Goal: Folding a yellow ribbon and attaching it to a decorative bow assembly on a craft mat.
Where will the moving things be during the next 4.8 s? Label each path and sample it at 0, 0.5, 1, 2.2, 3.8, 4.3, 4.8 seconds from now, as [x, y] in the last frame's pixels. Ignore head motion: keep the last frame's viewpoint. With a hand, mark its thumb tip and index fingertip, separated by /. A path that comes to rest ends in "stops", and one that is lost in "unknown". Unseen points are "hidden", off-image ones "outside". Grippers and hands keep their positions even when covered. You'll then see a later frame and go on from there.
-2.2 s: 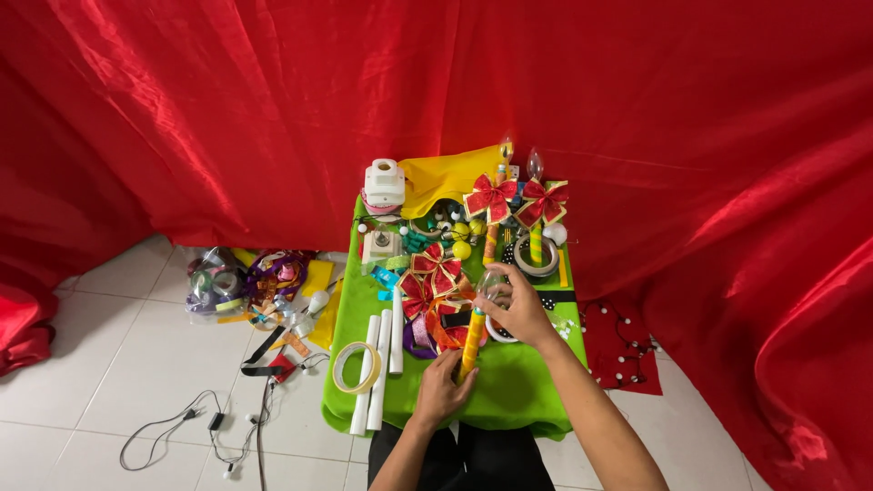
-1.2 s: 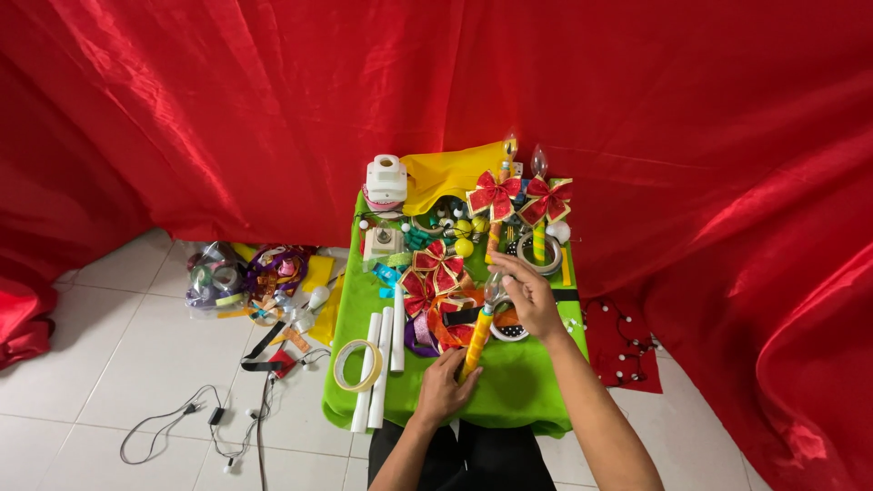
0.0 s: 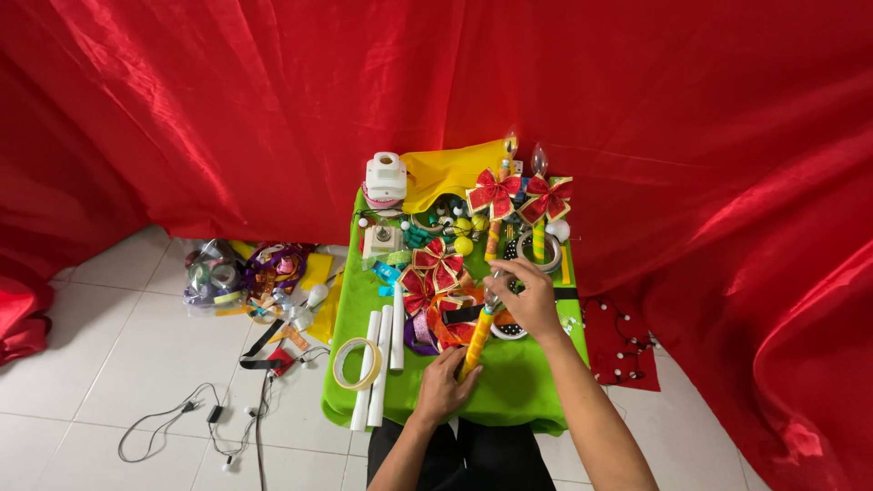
right hand: [487, 284]/[488, 264] [491, 282]/[483, 262] [482, 287]/[484, 265] [482, 314]/[491, 277] [485, 351]/[482, 342] stops

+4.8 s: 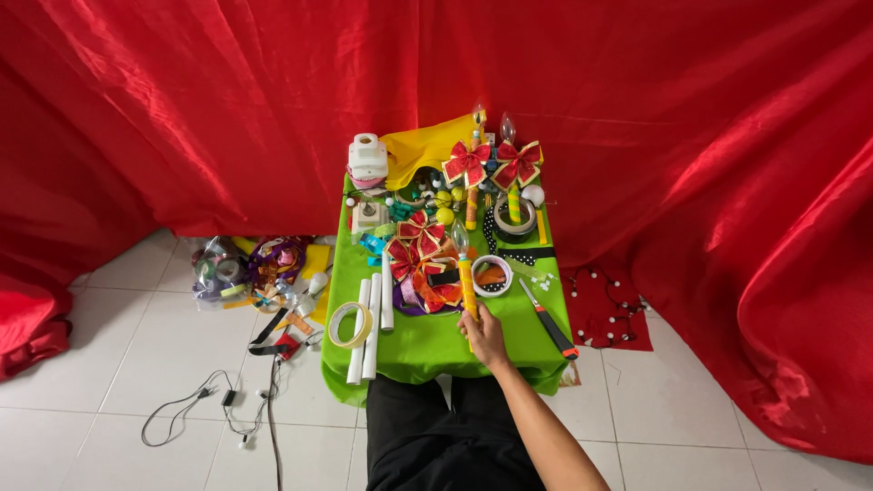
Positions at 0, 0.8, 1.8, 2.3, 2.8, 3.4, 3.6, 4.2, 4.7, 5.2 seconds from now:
yellow ribbon-wrapped candle with clear bulb: [467, 281] [464, 281] [451, 290] [447, 290] [444, 285] stops
red bow with gold trim: [421, 232] [425, 235] [416, 301] [432, 310] [445, 315] [447, 315] [447, 315] [448, 316] [446, 318] [440, 313]
right hand: [463, 312]/[463, 305] [464, 312]/[461, 307] [453, 315]/[459, 309] [460, 313]/[461, 304] [449, 321]/[452, 315] [456, 320]/[454, 314] [454, 321]/[454, 314] [451, 322]/[454, 319] [449, 324]/[454, 325] [457, 311]/[457, 305]

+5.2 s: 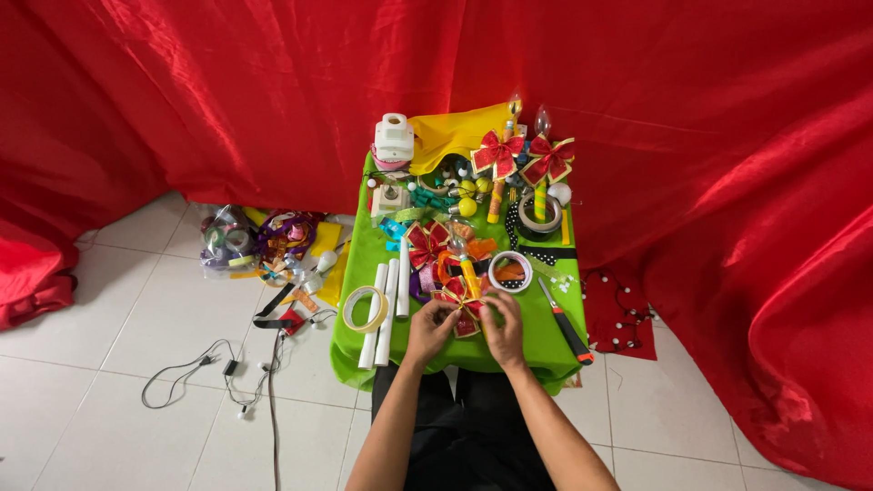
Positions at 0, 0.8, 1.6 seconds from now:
white tape roll: [510, 271] [507, 275] [497, 310]
left hand: [460, 316]/[459, 310] [454, 317]/[457, 312] [480, 327]/[462, 292]
right hand: [480, 307]/[479, 301] [505, 295]/[509, 292] [494, 316]/[501, 307]

